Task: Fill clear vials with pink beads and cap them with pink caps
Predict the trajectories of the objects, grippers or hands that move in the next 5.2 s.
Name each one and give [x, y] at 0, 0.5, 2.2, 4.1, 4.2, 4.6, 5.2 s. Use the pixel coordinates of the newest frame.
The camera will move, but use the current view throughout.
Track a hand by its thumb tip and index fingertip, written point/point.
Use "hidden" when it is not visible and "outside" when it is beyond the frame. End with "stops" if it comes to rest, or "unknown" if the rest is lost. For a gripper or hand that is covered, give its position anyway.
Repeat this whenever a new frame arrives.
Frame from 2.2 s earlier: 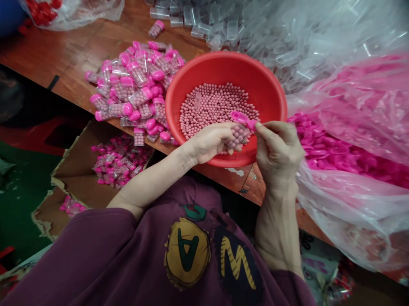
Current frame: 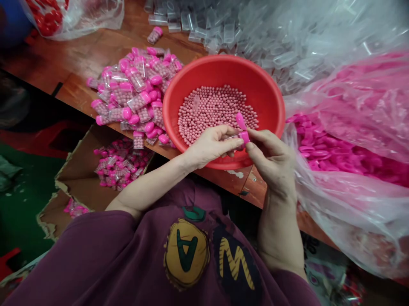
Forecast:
clear plastic vial: [234, 143] [233, 146] [233, 117] hidden hidden hidden hidden
pink flip-top cap: [243, 132] [242, 138] [238, 112] hidden hidden hidden hidden
clear plastic vial: [196, 105] [196, 105] [196, 105] hidden [245, 123] [238, 125] [225, 143]
left hand: [256, 138]/[244, 139] [259, 146]/[247, 149] [234, 114]/[244, 107] [235, 133]/[237, 133] [235, 133]/[242, 128] [238, 127]/[246, 121] [224, 142]/[242, 141]
right hand: [243, 144]/[241, 130] [254, 137]/[240, 131] [222, 138]/[257, 100] [246, 129]/[243, 121] [269, 127]/[265, 117] [262, 125]/[253, 114] [231, 138]/[229, 137]

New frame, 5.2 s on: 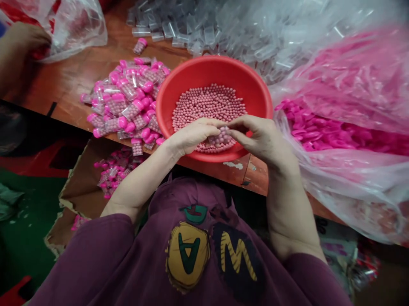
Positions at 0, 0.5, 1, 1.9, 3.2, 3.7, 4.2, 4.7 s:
clear plastic vial: [220, 136] [214, 125] [218, 123] [214, 123] [219, 129] [223, 125] [220, 121] [216, 124]
pink flip-top cap: hidden hidden hidden hidden [272, 141] [231, 111] [224, 111] [226, 114]
left hand: [220, 136]/[237, 133] [215, 114]/[220, 114] [218, 115]/[216, 112] [218, 114]/[215, 112] [222, 118]/[222, 112] [231, 126]/[232, 116] [231, 120]/[229, 114] [229, 123]/[231, 121]
right hand: [226, 131]/[224, 130] [255, 143]/[251, 138] [293, 122]/[290, 117] [292, 120]/[290, 114] [271, 144]/[268, 146] [237, 120]/[236, 109] [233, 117]/[230, 111] [228, 124]/[224, 121]

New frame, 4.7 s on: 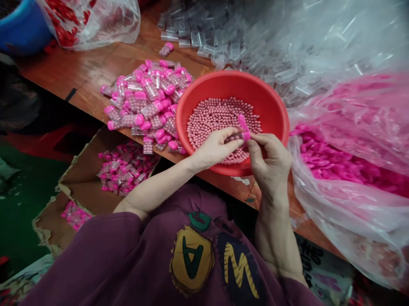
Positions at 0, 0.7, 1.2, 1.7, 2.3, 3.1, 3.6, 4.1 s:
clear plastic vial: [235, 139] [239, 151] [232, 142] [234, 141] [235, 143] [235, 144] [232, 146] hidden
pink flip-top cap: [245, 130] [251, 146] [243, 133] [243, 129] [246, 134] [243, 137] hidden hidden
left hand: [246, 140]/[248, 138] [252, 152]/[250, 151] [246, 133]/[244, 138] [247, 131]/[241, 142] [246, 129]/[247, 139] [242, 130]/[245, 140] [245, 135]/[237, 145] [254, 89]/[239, 93]
right hand: [246, 141]/[242, 137] [270, 119]/[246, 127] [223, 147]/[242, 123] [225, 146]/[241, 119] [225, 145]/[239, 125] [223, 146]/[239, 130] [219, 146]/[231, 137] [281, 155]/[288, 143]

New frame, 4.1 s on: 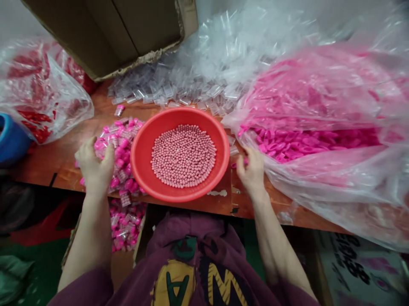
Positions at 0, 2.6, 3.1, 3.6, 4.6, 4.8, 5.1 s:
clear plastic vial: hidden hidden hidden hidden [187, 143] [182, 144] [180, 151]
pink flip-top cap: hidden hidden hidden hidden [210, 114] [189, 131] [185, 139]
left hand: [168, 128]/[166, 130] [181, 167]/[187, 166] [186, 149]/[190, 147] [184, 140]/[188, 138] [191, 140]/[192, 136] [187, 151]/[189, 139] [185, 147]/[186, 146]
right hand: [237, 156]/[238, 142] [192, 175]/[191, 170] [190, 149]/[188, 141] [245, 136]/[239, 131] [215, 125]/[213, 116] [199, 138]/[192, 130] [190, 145]/[188, 140]

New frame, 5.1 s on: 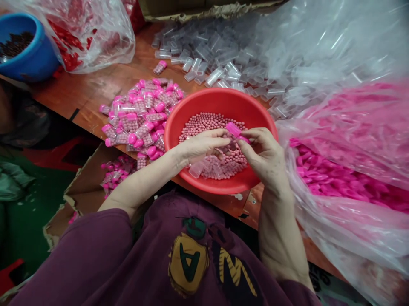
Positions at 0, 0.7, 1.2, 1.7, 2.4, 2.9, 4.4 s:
pink flip-top cap: [235, 132] [230, 135] [239, 133] [240, 133] [227, 137] [228, 131] [230, 133]
left hand: [234, 141]/[234, 141] [233, 141]/[236, 139] [227, 146]/[234, 140] [228, 134]/[230, 142] [225, 137]/[227, 144] [232, 134]/[230, 138] [239, 136]/[228, 143]
right hand: [239, 141]/[238, 135] [236, 138]/[232, 128] [242, 138]/[240, 129] [243, 136]/[239, 131] [234, 142]/[228, 140] [234, 133]/[231, 130] [216, 148]/[232, 124]

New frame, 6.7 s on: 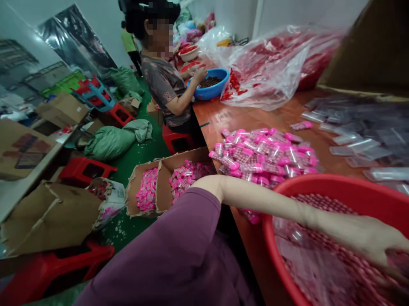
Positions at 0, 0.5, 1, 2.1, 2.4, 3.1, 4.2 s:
clear plastic vial: hidden hidden outside outside outside outside [387, 288]

